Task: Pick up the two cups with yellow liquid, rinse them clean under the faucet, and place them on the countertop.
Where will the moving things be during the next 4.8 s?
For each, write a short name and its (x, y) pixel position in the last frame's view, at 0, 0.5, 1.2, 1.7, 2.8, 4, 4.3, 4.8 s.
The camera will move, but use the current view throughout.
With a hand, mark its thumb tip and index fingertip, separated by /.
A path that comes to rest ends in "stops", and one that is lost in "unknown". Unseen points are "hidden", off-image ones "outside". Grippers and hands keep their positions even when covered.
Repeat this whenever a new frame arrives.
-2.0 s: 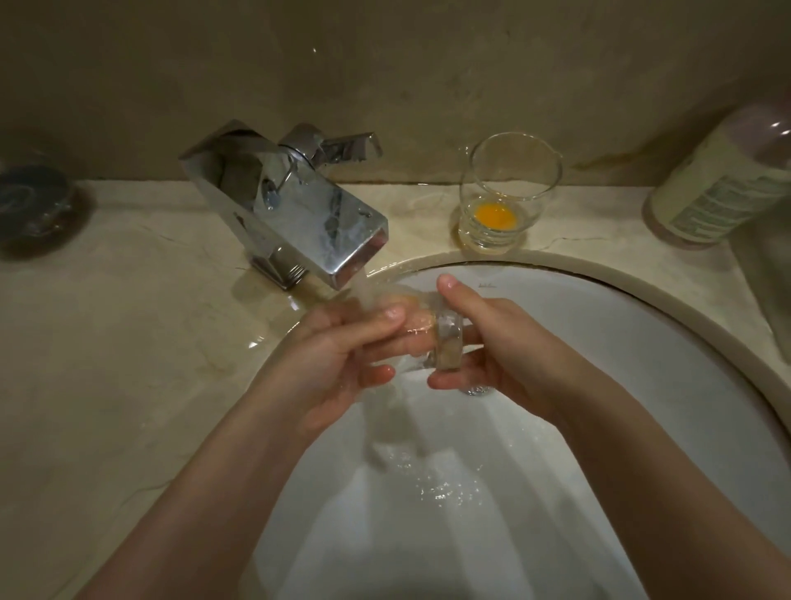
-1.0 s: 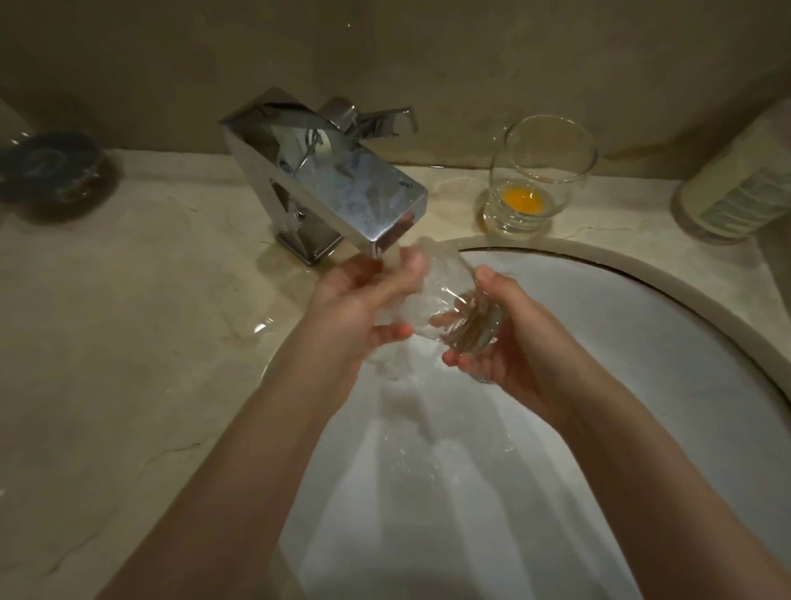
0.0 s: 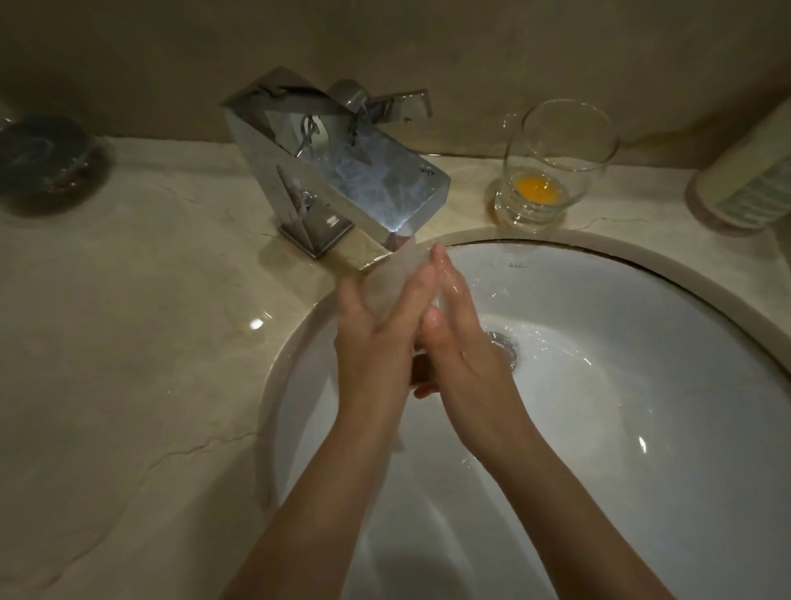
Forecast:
clear drinking glass: (408, 309) (411, 319) (402, 317) (408, 322) (414, 323) (423, 338) (430, 327) (433, 337)
left hand: (432, 263)/(391, 246) (390, 260)/(403, 256) (424, 262)/(402, 251) (380, 260)/(416, 278) (409, 273)/(399, 259) (390, 269)/(446, 281) (448, 301)/(427, 263) (453, 349)/(429, 298)
right hand: (432, 296)/(442, 236) (424, 289)/(431, 230) (414, 296)/(426, 231) (429, 284)/(429, 234) (433, 283)/(438, 228) (453, 277)/(448, 240) (470, 293)/(474, 236) (450, 297)/(445, 286)

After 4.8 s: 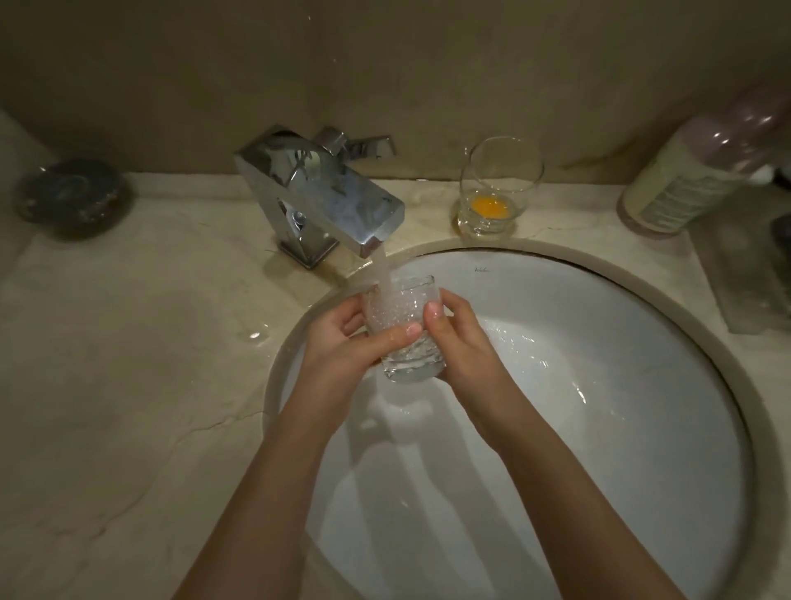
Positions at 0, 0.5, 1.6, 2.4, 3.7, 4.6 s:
clear drinking glass: (405, 328) (394, 316) (429, 348) (534, 315) (584, 189) (575, 189)
clear drinking glass: (498, 188) (498, 188) (498, 188) (498, 188) (456, 256) (379, 286)
left hand: (419, 335)/(403, 297) (412, 322)/(384, 284) (440, 330)/(447, 341) (538, 302)/(514, 276) (496, 282)/(441, 211) (419, 315)/(373, 253)
right hand: (415, 294)/(416, 288) (404, 137)/(408, 136) (431, 300)/(421, 323) (546, 300)/(540, 272) (550, 195)/(624, 147) (374, 142)/(357, 138)

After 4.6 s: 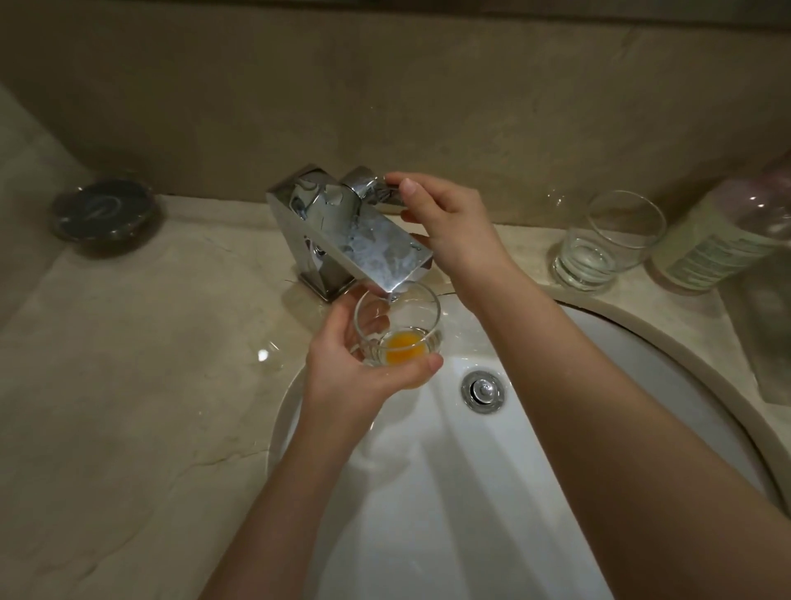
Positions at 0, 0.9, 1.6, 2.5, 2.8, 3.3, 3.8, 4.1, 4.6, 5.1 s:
clear drinking glass: (399, 329) (418, 326) (428, 340) (426, 346) (425, 344) (432, 338) (425, 339) (416, 344) (406, 355) (399, 355)
left hand: (440, 363)/(395, 295) (437, 350)/(388, 290) (420, 316)/(434, 317) (423, 324)/(429, 318) (423, 316)/(423, 315) (428, 323)/(437, 318) (411, 338)/(407, 329) (392, 312)/(401, 317) (403, 312)/(398, 298) (406, 305)/(398, 305)
right hand: (404, 185)/(386, 180) (450, 299)/(420, 305) (438, 320)/(436, 310) (441, 321)/(426, 324) (432, 325)/(430, 315) (438, 309)/(425, 318) (441, 309)/(419, 316) (435, 314)/(407, 317) (423, 318)/(419, 286) (401, 345)/(422, 286)

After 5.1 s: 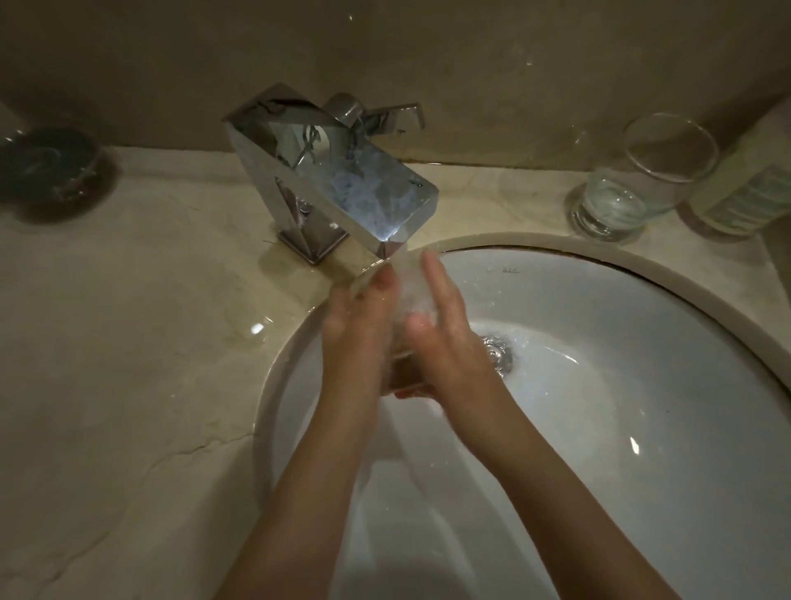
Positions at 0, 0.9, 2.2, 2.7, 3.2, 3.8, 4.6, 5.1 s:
clear drinking glass: (398, 322) (394, 326) (399, 325) (400, 325) (399, 342) (382, 357) (437, 388) (491, 365)
left hand: (404, 262)/(395, 265) (425, 284)/(405, 272) (428, 276)/(392, 263) (431, 288)/(397, 269) (420, 330)/(403, 307) (403, 344)/(373, 302) (462, 333)/(446, 347) (539, 327)/(467, 328)
right hand: (399, 309)/(423, 237) (395, 329)/(419, 245) (385, 336)/(423, 244) (386, 348)/(422, 257) (423, 355)/(440, 286) (421, 92)/(427, 87) (467, 321)/(445, 334) (531, 326)/(501, 336)

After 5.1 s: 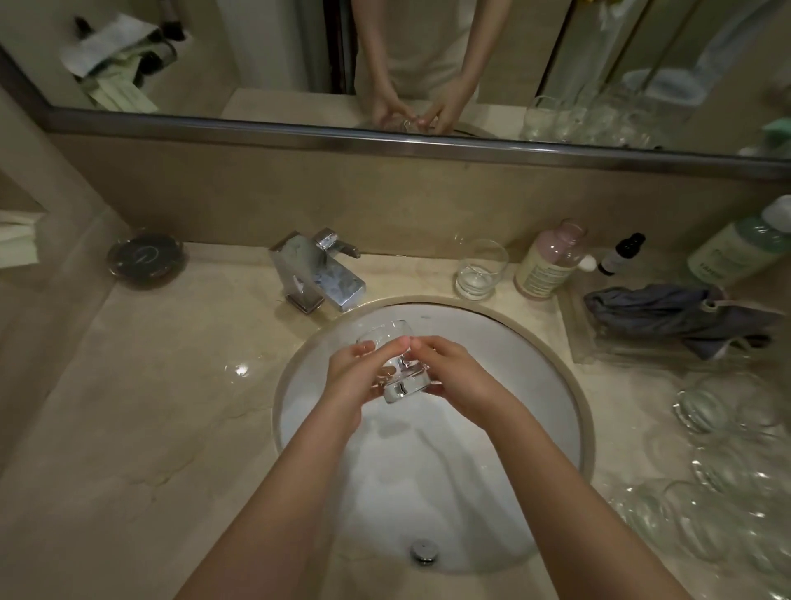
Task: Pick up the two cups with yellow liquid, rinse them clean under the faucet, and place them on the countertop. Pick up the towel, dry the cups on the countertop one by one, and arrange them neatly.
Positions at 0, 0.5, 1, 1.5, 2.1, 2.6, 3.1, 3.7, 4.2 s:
clear drinking glass: (480, 270) (481, 271) (484, 276) (526, 383) outside outside outside outside outside
clear drinking glass: (394, 362) (402, 343) (394, 341) (424, 376) (594, 561) (718, 598) outside outside (734, 589)
left hand: (410, 342)/(386, 347) (433, 351)/(386, 314) (423, 353)/(375, 311) (459, 407)/(415, 333) outside/(593, 490) outside/(697, 520) outside/(724, 538) outside/(705, 537) outside/(699, 497)
right hand: (409, 342)/(402, 350) (463, 279)/(501, 268) (461, 277)/(502, 261) (493, 382)/(548, 360) outside outside outside outside outside

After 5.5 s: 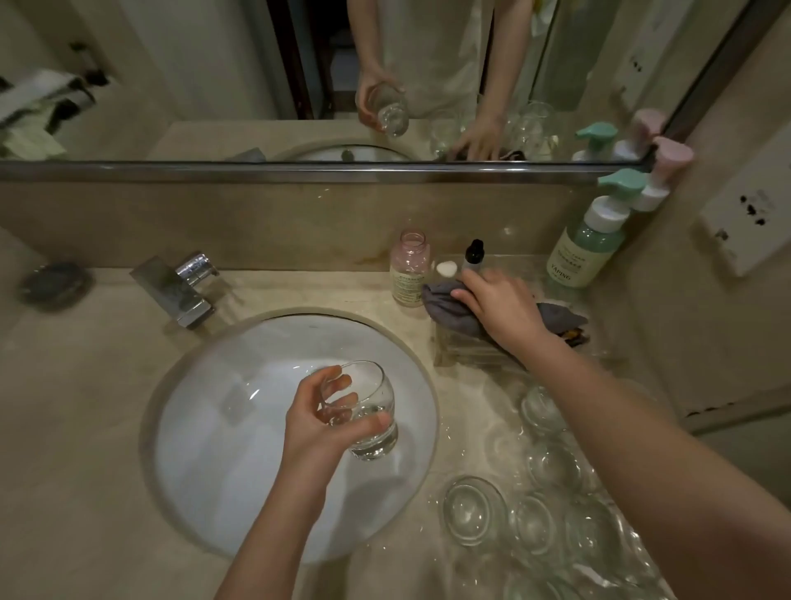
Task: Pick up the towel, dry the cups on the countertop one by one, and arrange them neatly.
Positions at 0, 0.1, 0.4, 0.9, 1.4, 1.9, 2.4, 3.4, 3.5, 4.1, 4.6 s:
clear drinking glass: (360, 409) (351, 408) (289, 392) (75, 467) outside outside outside outside outside outside outside
dark gray towel: (494, 314) (484, 315) (382, 337) outside outside outside hidden outside outside outside outside
left hand: (390, 427)/(350, 364) (383, 428)/(342, 360) (311, 415)/(281, 337) (95, 445)/(79, 353) outside/(25, 433) outside unknown
right hand: (455, 286)/(466, 283) (449, 273)/(459, 274) (403, 259)/(399, 264) (30, 476)/(111, 356) outside/(38, 418) outside unknown

